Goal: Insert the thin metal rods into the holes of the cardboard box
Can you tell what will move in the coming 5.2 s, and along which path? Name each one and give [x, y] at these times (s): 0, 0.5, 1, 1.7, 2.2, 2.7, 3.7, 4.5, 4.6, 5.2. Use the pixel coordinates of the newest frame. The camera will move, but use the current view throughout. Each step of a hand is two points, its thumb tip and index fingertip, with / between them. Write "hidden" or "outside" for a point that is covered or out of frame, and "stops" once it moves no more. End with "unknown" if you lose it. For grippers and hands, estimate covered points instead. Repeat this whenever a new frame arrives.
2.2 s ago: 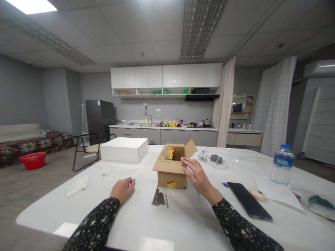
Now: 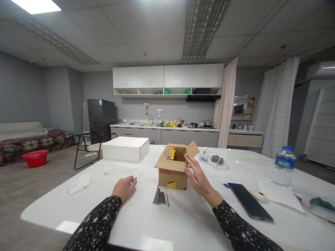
thin metal rod: hidden hidden hidden hidden hidden hidden hidden [169, 192] [169, 193] [167, 201]
right hand: [186, 169]/[185, 155] [187, 168]/[186, 153] [186, 166]/[182, 156] [186, 165]/[184, 153] [185, 165]/[184, 152] [187, 163]/[189, 149] [175, 191]/[168, 190] [173, 191]/[169, 190] [173, 192]/[169, 191] [173, 203]/[169, 205]

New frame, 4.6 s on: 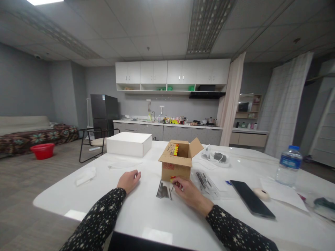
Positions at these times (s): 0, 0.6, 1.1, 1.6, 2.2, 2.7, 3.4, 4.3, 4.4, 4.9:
thin metal rod: [172, 187] [170, 195] hidden hidden hidden hidden hidden hidden hidden hidden
right hand: [176, 186]/[172, 186] [176, 197]/[173, 198] [175, 202]/[171, 203] [173, 200]/[171, 201] [166, 201]/[163, 195] [159, 205]/[154, 188] [157, 199]/[155, 186] [158, 195]/[157, 188] [158, 195]/[157, 189] [157, 195]/[160, 192]

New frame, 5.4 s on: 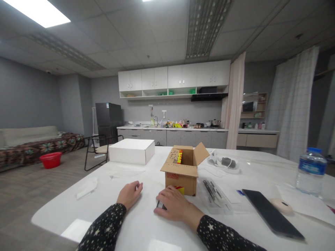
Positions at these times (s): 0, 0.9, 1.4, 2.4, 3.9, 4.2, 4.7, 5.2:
thin metal rod: hidden [150, 213] [147, 211] [164, 156] [172, 158] [171, 157] [171, 157] [168, 155]
right hand: [157, 212]/[160, 205] [153, 210]/[156, 209] [150, 207]/[154, 208] [167, 154]/[168, 154] [175, 153]/[173, 152] [173, 154]/[170, 150] [173, 156]/[170, 149] [169, 162]/[167, 146]

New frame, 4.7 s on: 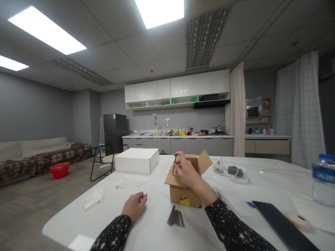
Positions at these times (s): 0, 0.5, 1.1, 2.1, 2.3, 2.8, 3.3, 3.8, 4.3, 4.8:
thin metal rod: [174, 166] [172, 164] [172, 166] [171, 166] [171, 167] [172, 171] [172, 174] hidden hidden hidden
right hand: [176, 164]/[174, 158] [173, 171]/[170, 155] [174, 191]/[173, 155] [176, 186]/[171, 157] [176, 186]/[171, 158] [175, 186]/[171, 167] [174, 186]/[172, 174] [174, 187]/[172, 176] [173, 186]/[172, 177] [173, 187]/[172, 178]

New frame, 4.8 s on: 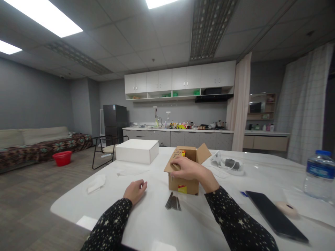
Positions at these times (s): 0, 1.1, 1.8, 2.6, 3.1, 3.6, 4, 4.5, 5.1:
right hand: [172, 175]/[171, 167] [172, 175]/[171, 169] [168, 172]/[167, 161] [167, 208]/[164, 206] [166, 209]/[165, 202] [166, 208]/[167, 201] [167, 208]/[167, 203] [167, 207]/[168, 205] [168, 202]/[170, 205]

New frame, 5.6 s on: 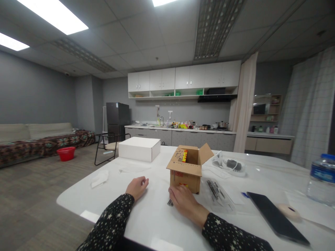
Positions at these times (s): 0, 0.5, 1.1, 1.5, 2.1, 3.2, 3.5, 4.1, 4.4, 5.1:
thin metal rod: hidden hidden [165, 185] [175, 156] [180, 155] [178, 156] stops
right hand: [171, 191]/[172, 196] [174, 184]/[173, 188] [170, 184]/[165, 186] [181, 147]/[177, 151] [183, 145]/[181, 149] [181, 147]/[180, 152] [181, 148]/[179, 152] [179, 149]/[178, 151] [179, 151]/[175, 148] [179, 154]/[173, 151]

